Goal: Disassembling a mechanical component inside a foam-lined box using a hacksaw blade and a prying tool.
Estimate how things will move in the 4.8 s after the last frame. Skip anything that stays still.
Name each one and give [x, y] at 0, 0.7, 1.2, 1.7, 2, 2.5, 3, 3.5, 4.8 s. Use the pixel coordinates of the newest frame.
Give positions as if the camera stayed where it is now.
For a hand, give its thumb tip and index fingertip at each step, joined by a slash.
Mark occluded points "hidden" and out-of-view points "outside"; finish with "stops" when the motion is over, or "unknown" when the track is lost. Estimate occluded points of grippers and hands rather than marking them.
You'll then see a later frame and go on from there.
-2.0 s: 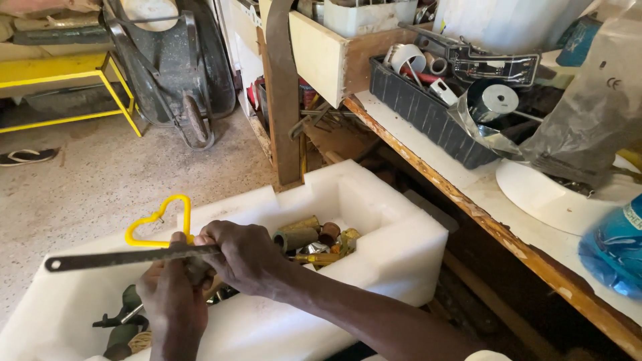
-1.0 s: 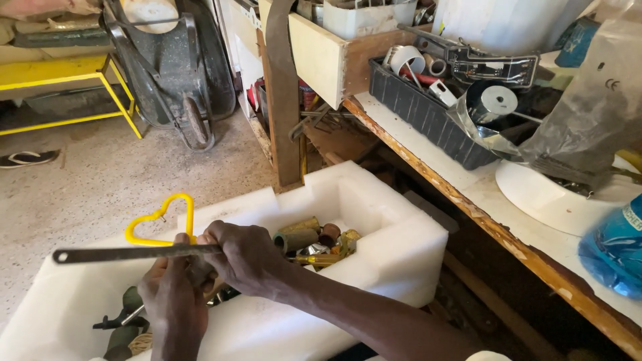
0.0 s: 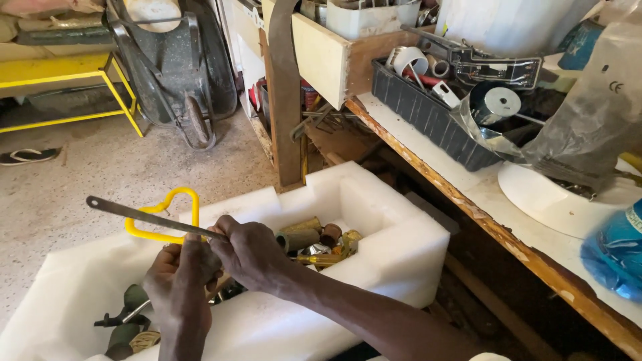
hacksaw blade: [157, 220] [135, 259] [149, 232] [151, 226] [128, 266] [124, 275] [137, 254] [129, 265] hidden
sprinkler with yellow heart-shaped loop: [179, 231] [180, 237] [177, 234] [178, 234] [185, 237] [185, 238] [170, 234] [176, 239] [131, 269]
left hand: [191, 235]/[200, 251] [181, 237]/[196, 253] [188, 239]/[200, 257] [189, 239]/[200, 254] [188, 238]/[192, 264] [185, 239]/[190, 245] [191, 236]/[197, 255] [179, 241]/[198, 255] [157, 260]/[155, 267]
right hand: [214, 236]/[221, 245] [198, 247]/[215, 252] [205, 240]/[219, 247] [210, 238]/[217, 246] [198, 245]/[216, 252] [197, 247]/[214, 251] [199, 245]/[216, 248] [199, 248]/[216, 254] [227, 233]/[233, 239]

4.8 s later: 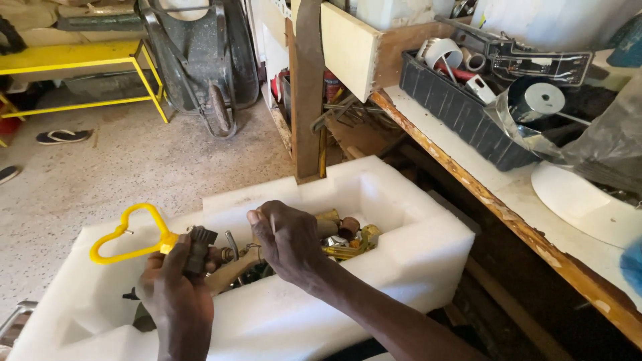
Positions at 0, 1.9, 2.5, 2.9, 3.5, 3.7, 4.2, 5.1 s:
hacksaw blade: hidden [285, 218] [313, 204] [305, 248] [290, 328] [294, 330] [301, 330] [299, 327]
sprinkler with yellow heart-shaped loop: [162, 244] outside stops
wooden-handled brush: [233, 269] [233, 269] [233, 269] [233, 269] [237, 248] [237, 245] [236, 256] [240, 237]
left hand: [185, 238]/[183, 244] outside [224, 302]/[227, 302] [223, 324]/[219, 320] [202, 292]/[194, 259] [204, 264]/[202, 262] [239, 293]/[247, 261] [230, 250]/[222, 270]
right hand: [255, 216]/[258, 223] [253, 215]/[262, 231] [278, 205]/[273, 222] [281, 251]/[289, 264] [276, 271]/[274, 255] stops

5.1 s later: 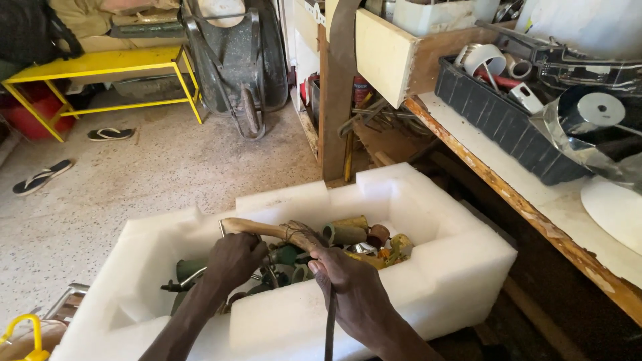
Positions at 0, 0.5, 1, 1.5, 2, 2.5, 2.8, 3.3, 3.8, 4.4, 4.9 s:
hacksaw blade: [331, 321] [330, 323] [329, 325] [328, 326] [326, 327] [325, 324] [325, 324] [322, 323] [321, 322] [322, 326] [324, 300]
three-arm metal sprinkler: [221, 263] [237, 235] [244, 238] [231, 255] [224, 254] [180, 240] [171, 240] [182, 246] [237, 246] stops
brass impact sprinkler: [389, 253] [389, 253] [389, 253] [389, 253] [389, 253] [389, 253] [389, 253] [389, 253] [389, 253] [390, 249] [359, 225]
wooden-handled brush: [278, 231] [281, 219] [283, 221] [276, 238] [276, 240] [276, 246] [276, 246] [278, 246] [292, 242] [245, 257] [245, 257]
left hand: [263, 244]/[255, 262] [238, 207]/[233, 230] [245, 215]/[245, 235] [228, 252]/[231, 243] [209, 237]/[216, 246] [169, 216]/[174, 214] [154, 211]/[163, 218] [166, 207]/[179, 214] [272, 231]/[257, 215] [386, 247]/[386, 246] [351, 207]/[355, 217]
right hand: [310, 266]/[311, 249] [311, 265]/[311, 253] [311, 266]/[312, 251] [311, 266]/[306, 253] [310, 265]/[308, 253] [309, 265]/[309, 254] [309, 263]/[309, 254] [308, 265]/[313, 263] [307, 269]/[313, 268] [313, 288]/[319, 278] [307, 284]/[309, 273]

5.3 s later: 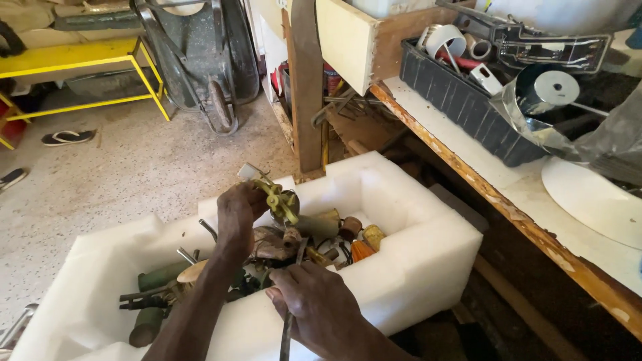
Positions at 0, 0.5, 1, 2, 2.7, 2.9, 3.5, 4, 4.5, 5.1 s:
hacksaw blade: [291, 306] [294, 329] [263, 285] hidden hidden hidden [310, 250] [294, 244] [324, 259] [324, 259]
brass impact sprinkler: [278, 203] [249, 216] [260, 212] [243, 222] [248, 222] [246, 222] [240, 228] [227, 225] [228, 231] [199, 274]
round silver metal cup fitting: hidden hidden hidden [294, 228] [299, 230] [299, 225] [324, 242] [337, 250] [359, 264] [359, 264]
left hand: [248, 184]/[273, 189] [233, 200]/[252, 202] [237, 196]/[255, 206] [232, 195]/[245, 199] [231, 199]/[249, 200] [226, 199]/[243, 198] [221, 209]/[232, 210] [208, 207]/[222, 209] [214, 212]/[226, 215] [195, 249]/[188, 235]
right hand: [273, 293]/[273, 279] [274, 273]/[278, 266] [261, 258]/[281, 248] [264, 236]/[262, 222] [284, 234]/[285, 227] [293, 223]/[292, 212] [320, 234]/[320, 215] [308, 217]/[318, 200] [272, 311]/[290, 314] outside/[290, 358]

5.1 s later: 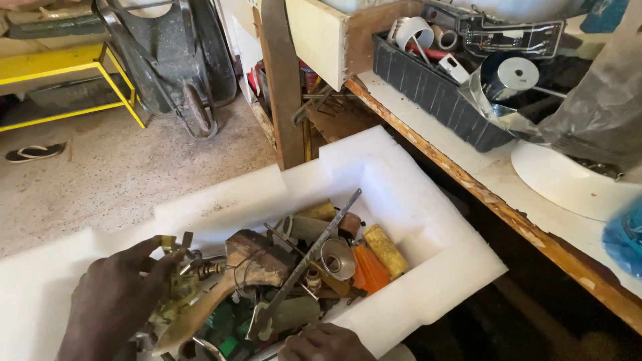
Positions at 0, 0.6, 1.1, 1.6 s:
brass impact sprinkler: [181, 279] [202, 275] stops
wooden-handled brush: [229, 284] [249, 255] [250, 270] [250, 270]
white foam box: [241, 281] [244, 281] [242, 276] [249, 269]
left hand: [176, 255]/[169, 242] [284, 268]/[290, 252] [284, 252]/[276, 243] [185, 236]/[191, 243]
right hand: outside/[282, 355] [285, 359]/[286, 352] [276, 355]/[285, 342] [257, 303]/[255, 254]

